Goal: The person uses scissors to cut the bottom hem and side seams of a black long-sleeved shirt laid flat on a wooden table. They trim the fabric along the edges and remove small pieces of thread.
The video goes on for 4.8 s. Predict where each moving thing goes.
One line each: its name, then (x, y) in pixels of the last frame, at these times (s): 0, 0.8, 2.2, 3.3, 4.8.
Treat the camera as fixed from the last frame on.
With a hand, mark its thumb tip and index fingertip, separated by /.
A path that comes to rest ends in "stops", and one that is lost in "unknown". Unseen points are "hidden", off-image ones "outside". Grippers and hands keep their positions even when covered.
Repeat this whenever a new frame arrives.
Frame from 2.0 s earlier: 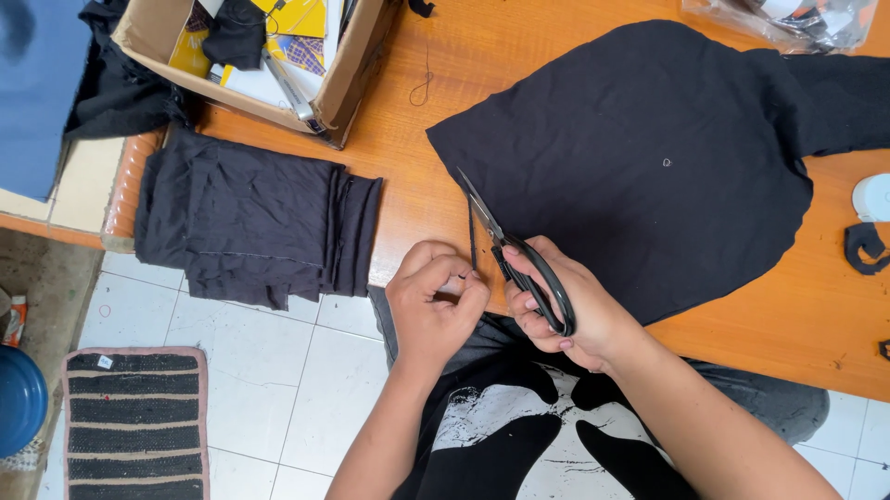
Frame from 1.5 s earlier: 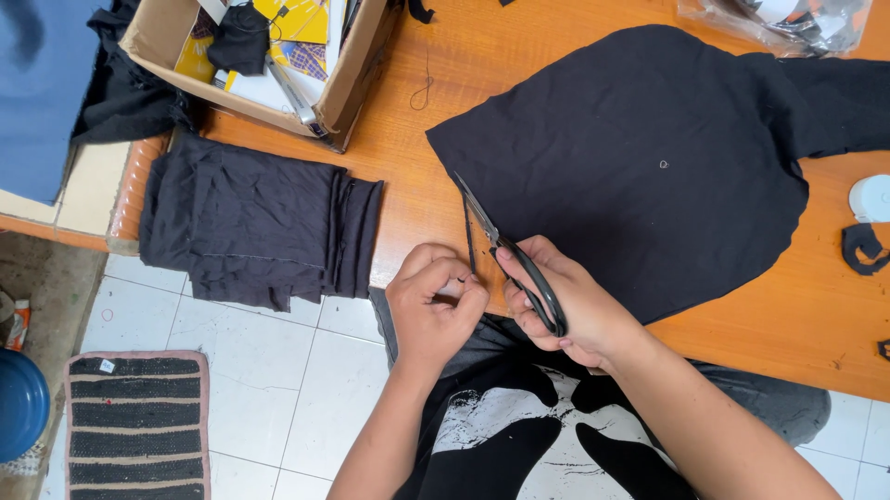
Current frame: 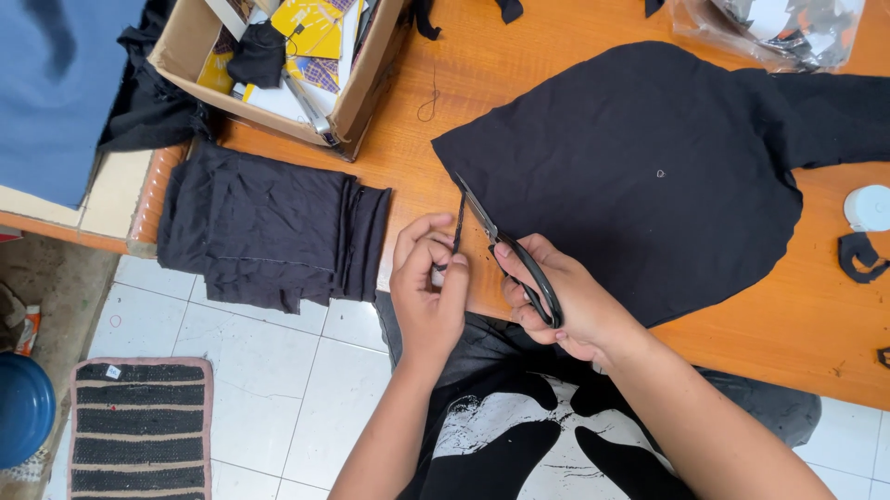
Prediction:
large black-handled scissors: (501, 240) (498, 237) (491, 225) (486, 217) (477, 197)
thin black fabric strip: (456, 239) (457, 193) (456, 207) stops
left hand: (454, 254)/(445, 279) (453, 200)/(455, 197) (454, 209)/(458, 212) (454, 218)/(456, 224) (453, 226)/(451, 238)
right hand: (502, 244)/(508, 259) (502, 243)/(506, 257) (500, 230)/(504, 240) (497, 222)/(503, 230) (487, 201)/(495, 209)

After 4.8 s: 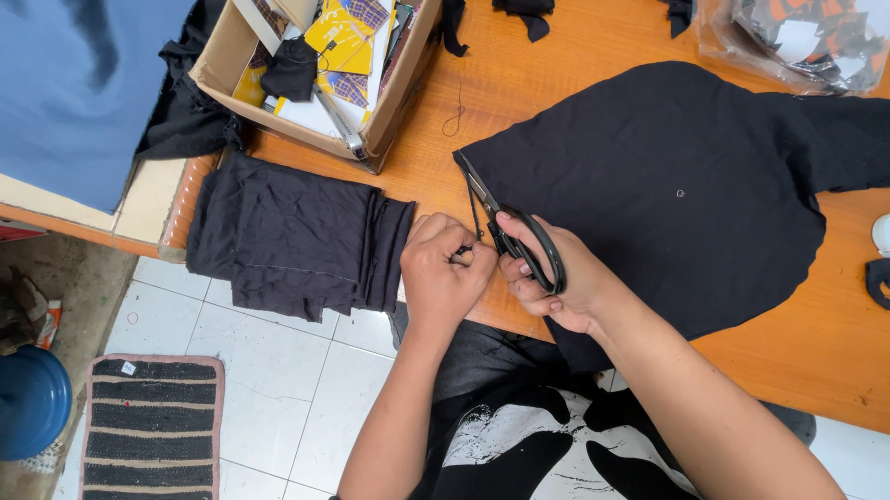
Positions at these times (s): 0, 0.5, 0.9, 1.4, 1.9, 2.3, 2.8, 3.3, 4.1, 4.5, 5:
large black-handled scissors: (501, 215) (497, 211) (494, 200) (490, 193) (485, 193) (483, 193) (719, 247) (768, 266) (833, 277) (822, 273) outside
black garment piece with long sleeve: (666, 199) (666, 199) (666, 199) (666, 199) (666, 199) (666, 199) (666, 199) (664, 196) (649, 189) (656, 186) (619, 229)
thin black fabric strip: (477, 226) (476, 226) (475, 225) (473, 227) (467, 227) (446, 270) hidden hidden (485, 336) (470, 364) (453, 396)
left hand: (476, 244)/(474, 256) (475, 246)/(472, 259) (476, 248)/(471, 261) (475, 250)/(467, 264) (472, 253)/(459, 269) (460, 258)/(445, 282) (440, 256)/(414, 305) (472, 177)/(479, 137) (572, 403)/(562, 382) (535, 322)/(520, 372) (443, 339)/(446, 367)
right hand: (511, 220)/(518, 228) (506, 217)/(520, 224) (500, 204)/(519, 213) (492, 192)/(506, 218) (487, 194)/(500, 211) (483, 194)/(500, 214) (694, 293)/(724, 257) (705, 307)/(856, 253) (802, 297)/(841, 273) (795, 289)/(831, 263) outside

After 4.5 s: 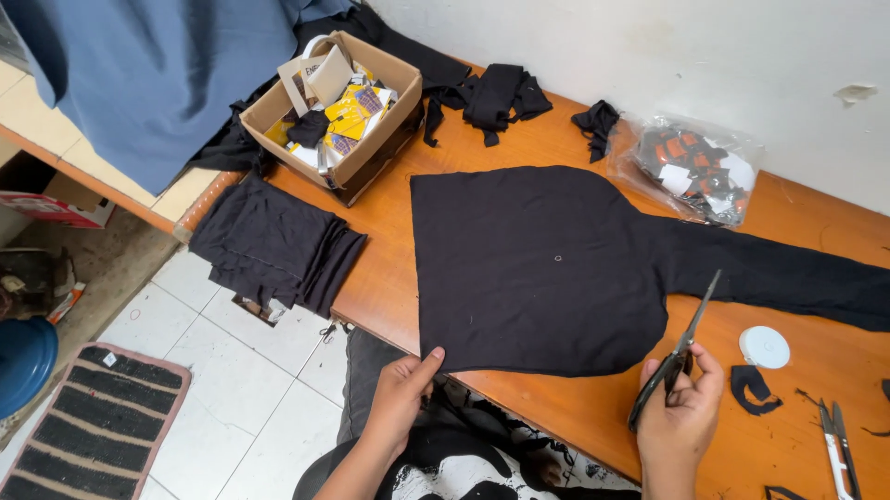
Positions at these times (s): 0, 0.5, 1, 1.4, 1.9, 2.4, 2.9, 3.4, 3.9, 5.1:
large black-handled scissors: (679, 354) (753, 375) (741, 372) (734, 372) (707, 365) outside (641, 476) (657, 277) (718, 260) (551, 486)
black garment piece with long sleeve: (558, 260) (515, 281) (510, 282) (510, 282) (509, 285) (509, 299) (506, 302) (503, 298) (519, 245) (517, 244)
thin black fabric strip: (370, 363) (353, 393) hidden hidden hidden hidden hidden hidden hidden hidden
left hand: (440, 349)/(416, 388) (360, 343)/(354, 366) (248, 388)/(266, 391) (450, 207)/(462, 210) (533, 409)/(546, 337) (475, 420)/(489, 426) (452, 406)/(453, 424) (464, 258)/(448, 217) (488, 212)/(475, 165) (495, 412)/(503, 409)
right hand: (657, 364)/(688, 348) (741, 382)/(731, 360) (725, 373)/(727, 357) (713, 374)/(715, 359) (673, 387)/(688, 339) outside/(565, 487) outside/(613, 449) (656, 281)/(636, 269) (715, 256)/(697, 245) outside/(550, 479)

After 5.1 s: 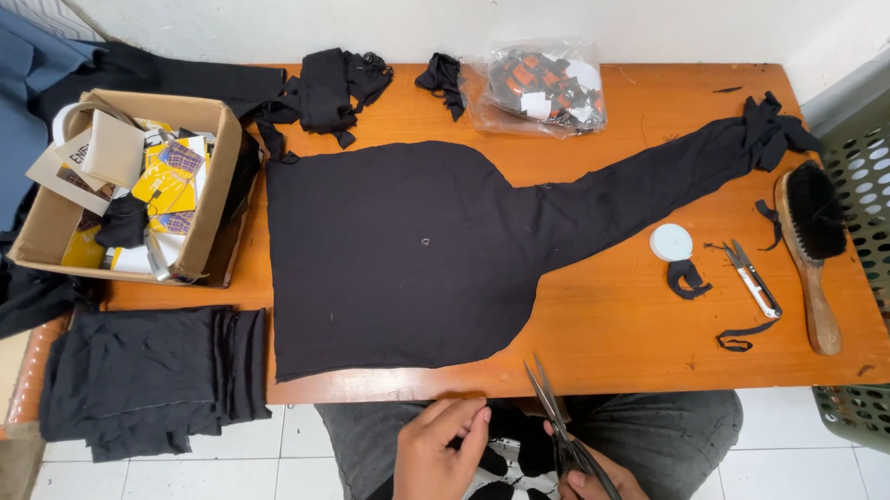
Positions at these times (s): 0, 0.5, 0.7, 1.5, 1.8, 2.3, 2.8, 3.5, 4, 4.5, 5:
large black-handled scissors: (562, 432) (559, 419) (560, 419) (533, 380) (534, 374) (532, 390) (530, 396) (530, 395) (533, 389) (528, 386) (524, 386)
left hand: (486, 413)/(492, 405) (479, 350)/(494, 336) (473, 344)/(488, 347) (488, 343)/(494, 337) (492, 343)/(494, 338) (489, 346)/(494, 334) (496, 320)/(493, 273) (496, 351)/(493, 334) (487, 340)/(493, 341) (490, 345)/(499, 342) (500, 339)/(504, 328)
right hand: (572, 467)/(558, 424) (571, 451)/(561, 404) (574, 455)/(545, 408) (539, 388)/(527, 384) (535, 379)/(526, 385) (530, 400)/(526, 393) (528, 403)/(528, 404) (531, 402)/(530, 407) (534, 394)/(529, 400) (523, 390)/(524, 397) (522, 389)/(520, 398)

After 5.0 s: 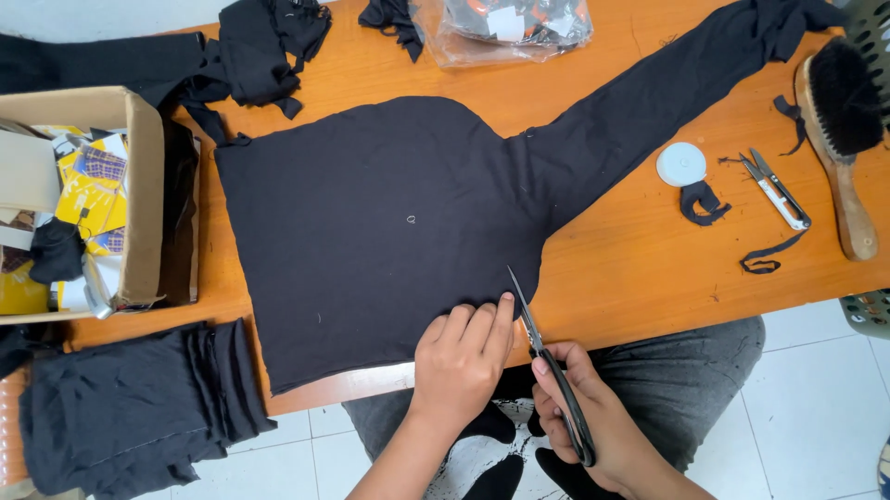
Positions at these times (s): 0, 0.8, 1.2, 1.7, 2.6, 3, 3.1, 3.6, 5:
large black-handled scissors: (540, 353) (537, 347) (537, 345) (536, 335) (539, 335) (537, 333) stops
right hand: (538, 358)/(536, 365) (532, 351)/(531, 358) (536, 348)/(532, 355) (534, 340)/(531, 350) (536, 342)/(537, 350) (535, 340)/(535, 347) (535, 340)/(534, 348) (534, 334)/(536, 347) (531, 333)/(529, 344)

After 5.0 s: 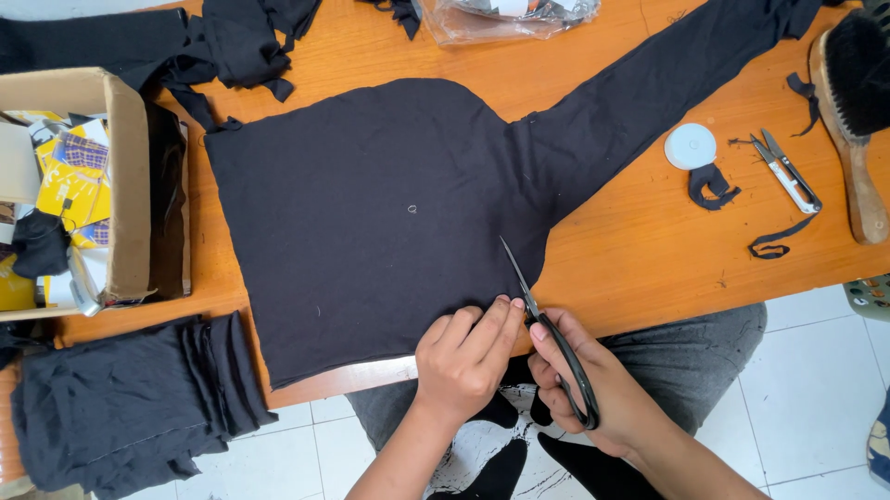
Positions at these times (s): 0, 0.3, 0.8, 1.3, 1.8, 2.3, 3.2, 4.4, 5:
large black-handled scissors: (538, 318) (540, 310) (537, 311) (539, 305) (541, 299) (541, 297) (557, 304) (572, 349) (551, 404)
black garment piece with long sleeve: (413, 211) (417, 214) (416, 214) (419, 217) (421, 218) (422, 217) (391, 231) (398, 252) (398, 252)
left hand: (512, 310)/(520, 304) (514, 315)/(522, 307) (514, 317)/(521, 309) (513, 320)/(523, 312) (518, 324)/(529, 316) (519, 328)/(529, 315) (394, 294)/(343, 239) (496, 375)/(507, 356) (483, 369)/(495, 364)
right hand: (534, 325)/(531, 335) (539, 314)/(535, 328) (531, 318)/(531, 331) (531, 305)/(533, 327) (534, 301)/(545, 327) (531, 302)/(539, 320) (565, 313)/(562, 327) (600, 378)/(564, 353) (535, 453)/(539, 390)

